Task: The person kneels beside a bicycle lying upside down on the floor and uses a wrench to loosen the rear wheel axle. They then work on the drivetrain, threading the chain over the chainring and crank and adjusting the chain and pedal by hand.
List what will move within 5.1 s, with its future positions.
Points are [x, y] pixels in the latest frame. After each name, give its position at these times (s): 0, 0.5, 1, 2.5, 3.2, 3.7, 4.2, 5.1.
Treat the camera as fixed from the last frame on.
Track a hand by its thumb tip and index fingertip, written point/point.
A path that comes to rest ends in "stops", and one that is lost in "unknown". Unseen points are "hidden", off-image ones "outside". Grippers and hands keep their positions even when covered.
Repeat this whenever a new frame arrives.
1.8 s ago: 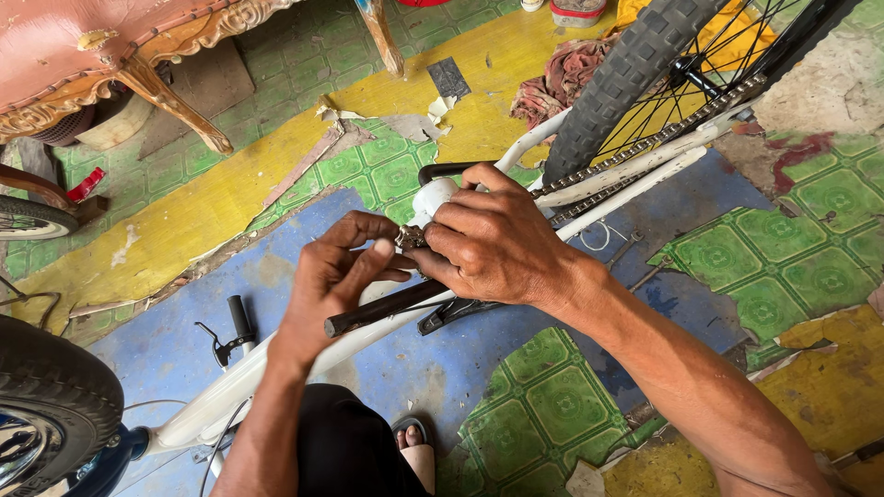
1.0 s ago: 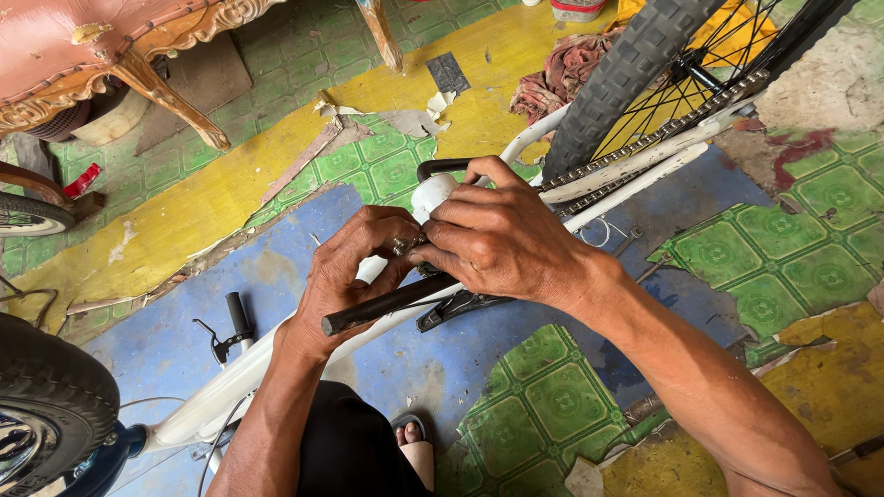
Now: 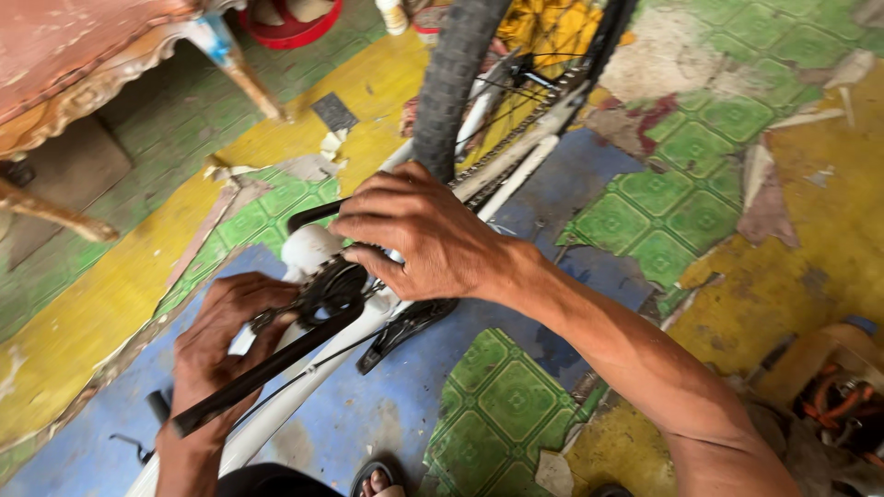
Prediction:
metal bicycle chain: [463, 181] [439, 192] [440, 192] [443, 191] [432, 195] stops
left hand: [299, 318]/[289, 297] [291, 320]/[280, 299] [290, 320]/[281, 298] [302, 318]/[294, 297] [316, 319]/[303, 296] stops
right hand: [356, 261]/[341, 232] [681, 44]/[651, 75] [602, 248]/[608, 246] [571, 249]/[579, 238] stops

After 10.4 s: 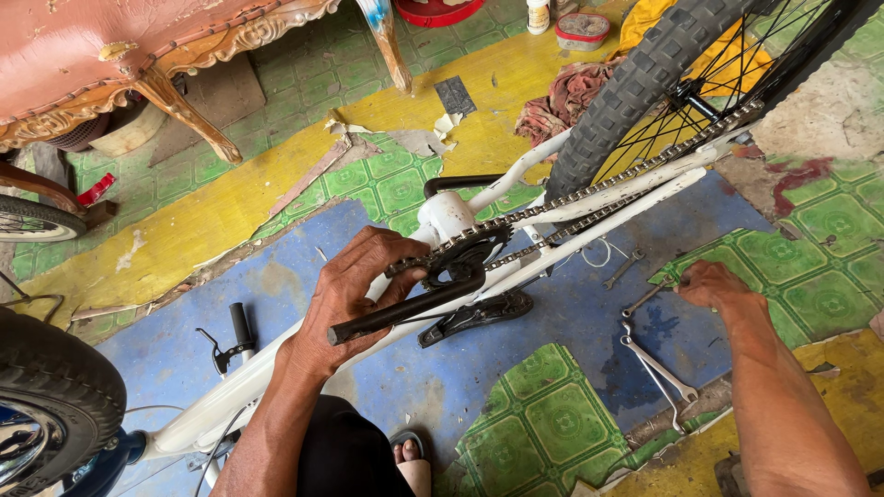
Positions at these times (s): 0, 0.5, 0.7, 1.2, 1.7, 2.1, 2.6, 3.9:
metal bicycle chain: [575, 196] [573, 196] [573, 196] [577, 198] [589, 191] stops
left hand: [424, 275]/[421, 251] [405, 275]/[404, 252] [399, 284]/[399, 256] [410, 290]/[408, 266] [406, 288]/[389, 256] [409, 293]/[398, 266] [402, 288]/[404, 268] [420, 292]/[416, 269]
right hand: [660, 290]/[675, 281] [661, 288]/[675, 279] [660, 288]/[673, 278] [650, 291]/[660, 287] [517, 248]/[502, 205] [534, 212]/[523, 193] [533, 215]/[518, 196] [518, 221]/[506, 202]

